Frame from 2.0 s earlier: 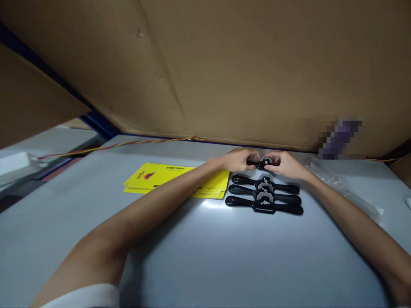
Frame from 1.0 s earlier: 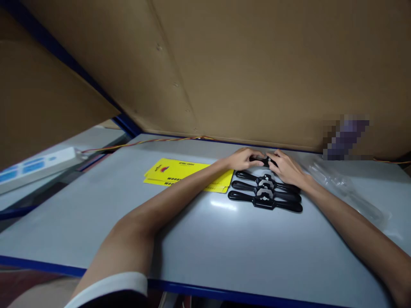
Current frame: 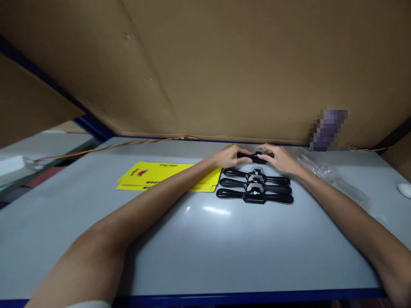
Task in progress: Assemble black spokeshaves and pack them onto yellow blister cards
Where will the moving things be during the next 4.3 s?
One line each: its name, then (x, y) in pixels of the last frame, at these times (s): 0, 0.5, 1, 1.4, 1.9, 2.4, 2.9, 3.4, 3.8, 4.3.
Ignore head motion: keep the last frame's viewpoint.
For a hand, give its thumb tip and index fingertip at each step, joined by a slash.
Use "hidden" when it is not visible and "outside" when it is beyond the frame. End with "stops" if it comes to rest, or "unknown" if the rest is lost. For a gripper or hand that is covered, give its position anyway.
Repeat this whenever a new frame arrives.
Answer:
right hand: (258, 155)/(253, 150) (255, 152)/(253, 152) (258, 158)/(257, 162) (260, 155)/(256, 156) (261, 157)/(256, 161) (261, 157)/(253, 157) (261, 160)/(257, 160) (259, 154)/(252, 155) (263, 152)/(254, 147) (256, 170)/(263, 174)

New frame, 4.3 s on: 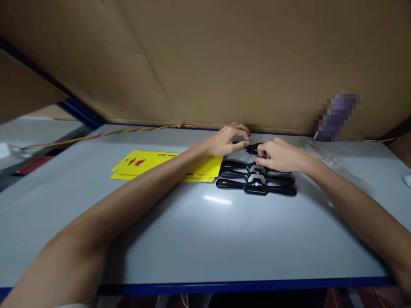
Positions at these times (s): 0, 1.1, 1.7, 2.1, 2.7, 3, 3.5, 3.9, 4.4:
black spokeshave: (257, 167) (257, 158) stops
left hand: (253, 145)/(248, 146) (251, 164)/(251, 163) stops
right hand: (259, 160)/(266, 164) (267, 157)/(267, 166) (263, 158)/(271, 157) (270, 162)/(267, 164) (268, 161)/(263, 165) (271, 162)/(269, 163) (271, 165)/(267, 166) (271, 162)/(265, 159) (270, 162)/(267, 161)

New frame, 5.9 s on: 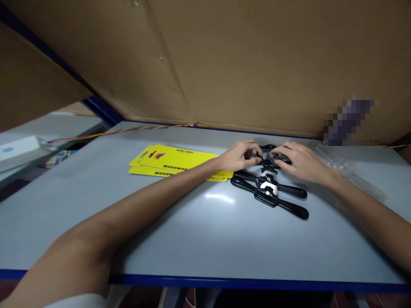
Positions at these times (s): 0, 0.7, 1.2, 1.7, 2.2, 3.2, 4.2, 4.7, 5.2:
left hand: (262, 161)/(261, 159) (263, 174)/(256, 170) (264, 179)/(257, 176) (265, 177)/(261, 173) (265, 176)/(262, 172) (264, 176)/(259, 173) (264, 176)/(260, 171) (264, 171)/(263, 169) (262, 159)/(264, 159)
right hand: (277, 158)/(272, 154) (272, 172)/(276, 176) (274, 179)/(275, 181) (274, 174)/(271, 174) (274, 176)/(271, 179) (279, 174)/(271, 177) (275, 174)/(274, 178) (277, 175)/(275, 181) (282, 171)/(276, 167)

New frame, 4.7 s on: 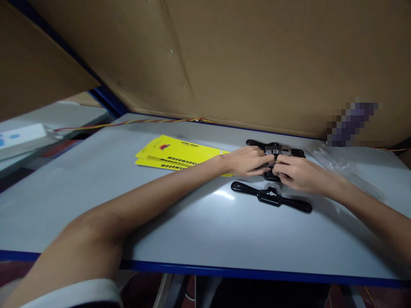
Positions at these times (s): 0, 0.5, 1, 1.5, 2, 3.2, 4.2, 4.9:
black spokeshave: (270, 197) (270, 197) (269, 197) (269, 188) (266, 186) (269, 185) stops
left hand: (268, 168)/(266, 166) (267, 156)/(268, 157) (266, 158)/(270, 158) (260, 188)/(260, 179) (260, 186)/(259, 189) (262, 187)/(262, 187) (262, 186)/(261, 186) (261, 185)/(258, 187)
right hand: (280, 173)/(278, 178) (286, 169)/(280, 165) (272, 194)/(270, 195) (274, 188)/(272, 191) (282, 187)/(277, 196) (279, 190)/(277, 194) (278, 186)/(275, 188) (278, 190)/(271, 191)

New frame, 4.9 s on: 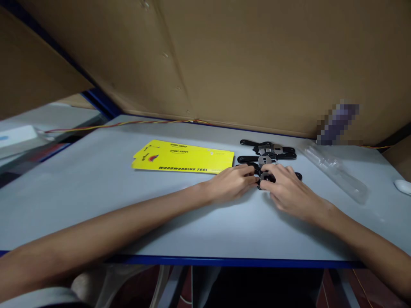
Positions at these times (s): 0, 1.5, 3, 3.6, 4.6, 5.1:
left hand: (255, 182)/(252, 184) (254, 182)/(258, 176) (254, 182)/(259, 180) (254, 186)/(265, 175) (253, 191)/(272, 181) (254, 183)/(256, 177)
right hand: (270, 186)/(264, 188) (287, 159)/(278, 156) (278, 162)/(270, 160) (282, 167)/(278, 158) (281, 171)/(277, 168) (277, 170)/(274, 172)

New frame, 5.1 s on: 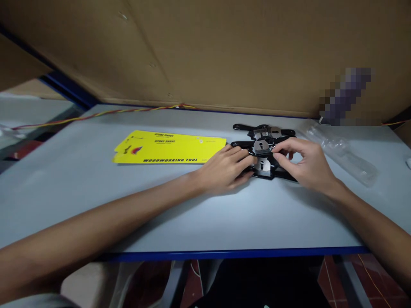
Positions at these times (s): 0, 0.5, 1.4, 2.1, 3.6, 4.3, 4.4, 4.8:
left hand: (251, 171)/(253, 164) (255, 175)/(259, 160) (253, 175)/(263, 164) (255, 170)/(259, 161) (258, 177)/(259, 162) stops
right hand: (275, 155)/(272, 157) (264, 167)/(262, 170) (286, 146)/(281, 148) (271, 164)/(267, 167) (264, 166)/(269, 170) (262, 169)/(262, 170) (262, 168)/(263, 171) (267, 171)/(267, 175)

